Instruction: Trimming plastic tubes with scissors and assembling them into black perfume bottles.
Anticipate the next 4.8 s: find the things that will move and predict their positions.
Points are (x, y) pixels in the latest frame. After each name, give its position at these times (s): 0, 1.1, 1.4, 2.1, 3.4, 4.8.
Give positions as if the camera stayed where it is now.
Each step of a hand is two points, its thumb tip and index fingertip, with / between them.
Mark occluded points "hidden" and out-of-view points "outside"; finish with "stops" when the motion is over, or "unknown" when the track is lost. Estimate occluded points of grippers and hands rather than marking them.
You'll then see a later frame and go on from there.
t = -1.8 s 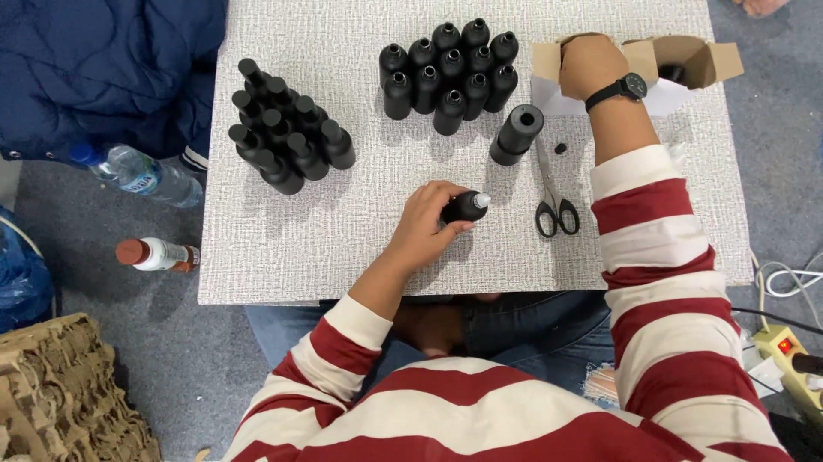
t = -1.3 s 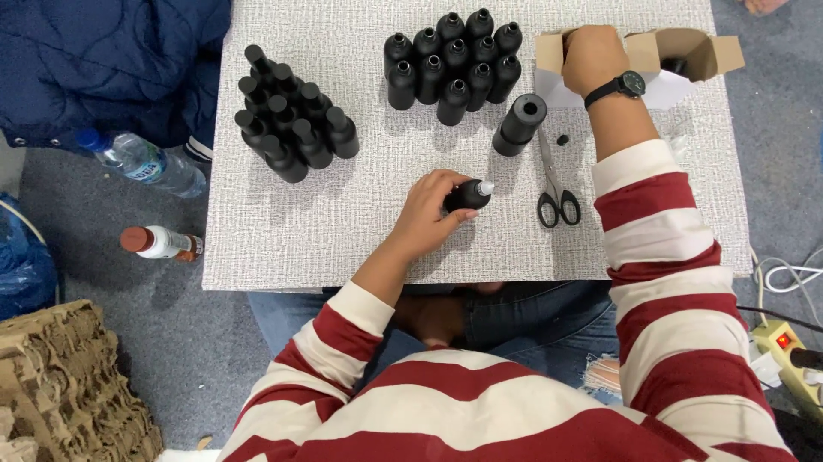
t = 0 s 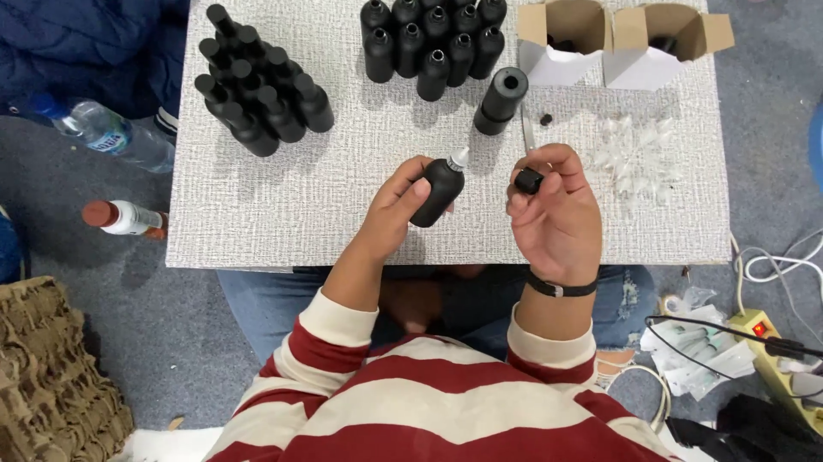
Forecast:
black perfume bottle: (437, 191) (433, 175) stops
glossy black bottle collar: (527, 181) (483, 174) (486, 173) (494, 171) (493, 178) (500, 173)
left hand: (426, 178)/(446, 173) (455, 187)/(432, 159) stops
right hand: (561, 172)/(541, 155) (470, 175)/(481, 166) (481, 170)/(483, 164) (496, 175)/(486, 162) (483, 181)/(487, 174) (484, 177)/(492, 164)

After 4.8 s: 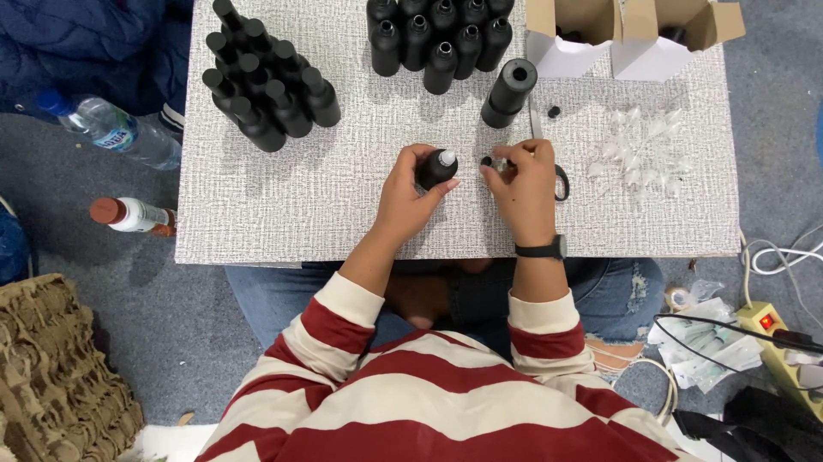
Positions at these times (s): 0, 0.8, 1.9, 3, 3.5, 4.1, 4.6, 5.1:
black perfume bottle: (436, 168) (436, 166) (431, 180) (434, 182) (435, 182) (434, 189) stops
glossy black bottle collar: (505, 164) (601, 130) hidden (468, 151) (462, 158) (464, 169) (474, 183) (471, 174)
small black spray cap: (487, 160) (559, 127) stops
left hand: (457, 181)/(435, 152) (457, 180)/(434, 152) (437, 177)/(438, 160) (441, 177)/(442, 165) (444, 180)/(444, 169) (442, 185)/(444, 177) (451, 195)/(449, 186) (452, 192)/(449, 177)
right hand: (489, 169)/(496, 155) (579, 120)/(586, 105) (462, 150)/(453, 144) (468, 159)/(476, 136) (460, 167)/(467, 144) (463, 174)/(465, 156) (471, 185)/(468, 170) (490, 174)/(461, 157)

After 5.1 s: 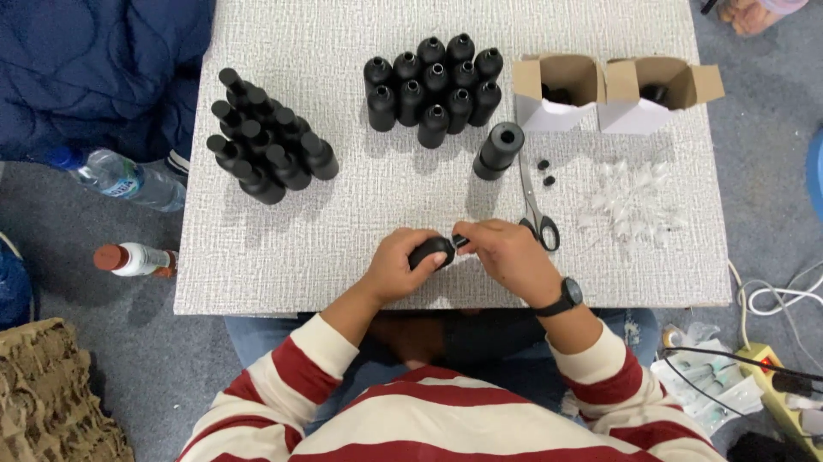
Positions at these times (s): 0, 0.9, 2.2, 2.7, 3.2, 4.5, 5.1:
black perfume bottle: (432, 253) (433, 245) (417, 183) (424, 192) (436, 206) stops
black cylindrical pressing tool: (498, 150) (498, 150) (521, 168) (527, 181) (536, 204) (536, 198) (533, 196)
glossy black bottle collar: (460, 240) (462, 230) (468, 162) (474, 178) hidden hidden hidden
left hand: (443, 255)/(441, 238) (449, 249)/(447, 236) (424, 196)/(436, 164) (445, 205)/(444, 172) (455, 222)/(448, 196) (455, 229)/(448, 194) (455, 225)/(447, 189)
right hand: (479, 239)/(451, 224) (462, 238)/(452, 217) (556, 142)/(550, 118) (556, 127)/(548, 130) (552, 153)/(554, 162) (555, 142)/(552, 154) (553, 145)/(548, 157)

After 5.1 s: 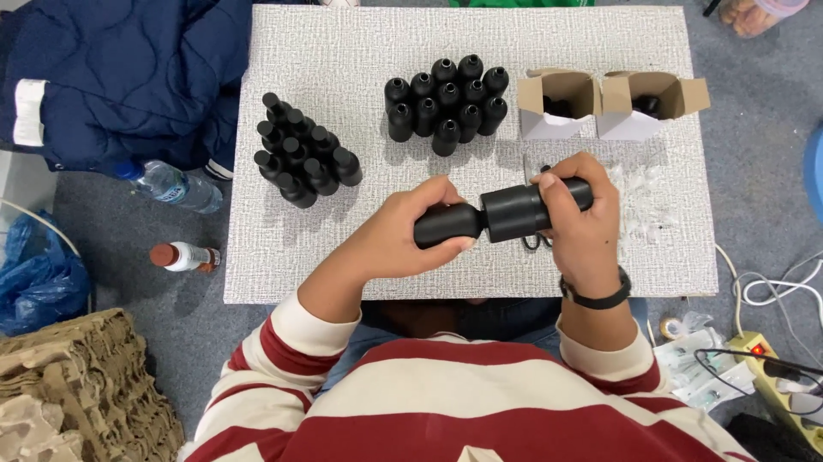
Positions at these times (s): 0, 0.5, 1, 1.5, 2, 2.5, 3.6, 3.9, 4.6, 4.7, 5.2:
black perfume bottle: (447, 226) (456, 234) (465, 236) (464, 241) (460, 237) (457, 230) (469, 233) (437, 215) (456, 204) stops
black cylindrical pressing tool: (535, 208) (546, 205) (568, 213) (567, 217) (559, 216) (554, 209) (565, 213) (627, 173) (502, 156) (498, 157) (497, 148)
glossy black bottle collar: hidden (496, 221) (509, 227) (507, 231) (501, 228) (497, 221) (509, 225) (481, 197) (505, 197) (508, 197) (499, 199)
left hand: (464, 242)/(457, 212) (442, 255)/(461, 218) (470, 256)/(483, 235) (465, 270)/(475, 236) (465, 263)/(475, 223) (441, 229)/(456, 230) (471, 254)/(481, 222) (427, 232)/(452, 213) (475, 235)/(465, 170) (474, 230)/(466, 171) (470, 232)/(462, 183)
right hand: (547, 175)/(543, 183) (561, 166)/(553, 172) (588, 171)/(584, 182) (586, 191)/(585, 186) (575, 178)/(569, 186) (574, 173)/(566, 177) (582, 179)/(575, 186) (665, 156)/(669, 137) (491, 166)/(506, 131) (490, 165)/(500, 128) (505, 219)/(496, 182)

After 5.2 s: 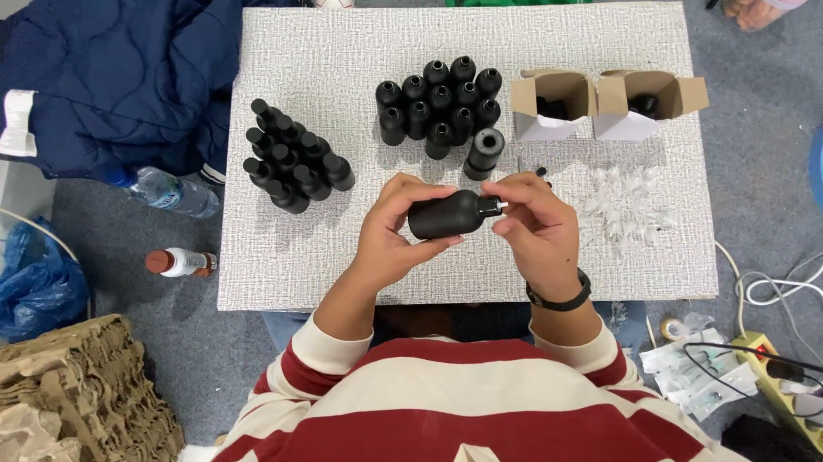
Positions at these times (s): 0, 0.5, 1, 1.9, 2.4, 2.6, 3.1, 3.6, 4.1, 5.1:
black perfume bottle: (446, 216) (451, 222) (414, 210) (419, 222) (428, 226) (431, 227) (400, 221) (430, 213) (448, 216) (429, 232)
black cylindrical pressing tool: (484, 154) (484, 154) (497, 163) (508, 211) (522, 216) (524, 219) (517, 179) (499, 159) (492, 164) (492, 164)
glossy black bottle collar: (489, 207) (491, 206) (441, 184) (456, 216) (467, 221) (469, 224) (433, 211) (430, 211) (452, 212) (454, 206)
small black spray cap: (545, 188) (545, 188) hidden hidden hidden hidden hidden hidden (552, 183) (511, 207)
left hand: (461, 239)/(451, 190) (468, 248)/(457, 195) (421, 225)/(412, 205) (427, 240)/(421, 203) (439, 241)/(433, 203) (443, 246)/(437, 207) (412, 237)/(403, 209) (447, 233)/(439, 194) (465, 230)/(459, 199) (424, 233)/(441, 198)
right hand: (494, 227)/(486, 189) (490, 215)/(483, 195) (484, 168)/(510, 138) (521, 216)/(530, 179) (532, 218)/(551, 190) (531, 220)/(549, 191) (510, 181)/(536, 148) (490, 179)/(529, 133) (546, 188)/(553, 176) (523, 212)/(514, 188)

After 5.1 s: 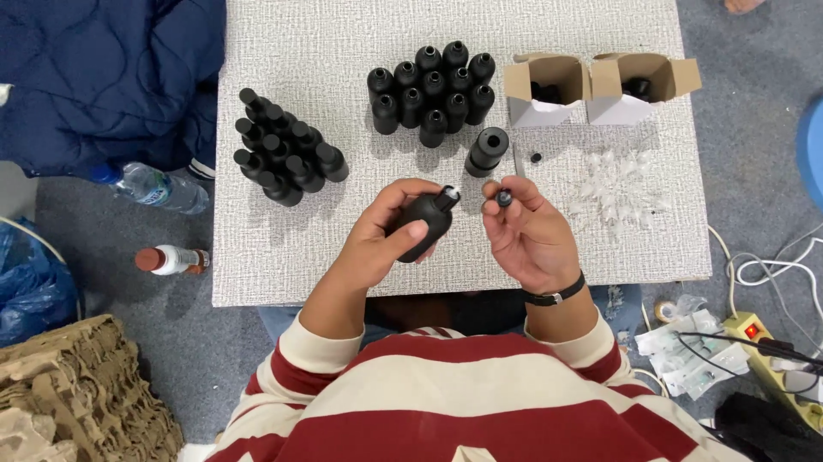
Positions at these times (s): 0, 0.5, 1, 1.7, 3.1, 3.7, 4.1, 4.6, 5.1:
black perfume bottle: (423, 225) (435, 232) (443, 236) (439, 241) (422, 238) (425, 238) (438, 232) (451, 214) (469, 218)
glossy black bottle collar: (447, 198) (475, 214) (485, 220) (481, 228) (455, 223) (457, 222) (461, 207) (439, 191) (476, 197)
small black spray cap: (504, 198) (511, 207) (507, 210) (497, 219) (464, 218) (465, 218) (467, 200) (437, 183) (477, 190)
left hand: (418, 225)/(435, 189) (447, 246)/(461, 204) (462, 245)/(472, 207) (459, 248)/(469, 216) (437, 241)/(446, 216) (440, 242)/(447, 217) (446, 233)/(452, 205) (444, 219)/(437, 181) (469, 232)/(465, 184)
right hand: (517, 202)/(507, 178) (523, 214)/(522, 194) (517, 219)/(514, 200) (506, 223)/(510, 215) (467, 242)/(462, 219) (468, 229)/(465, 226) (475, 223)/(469, 195) (469, 233)/(460, 196) (472, 245)/(476, 210)

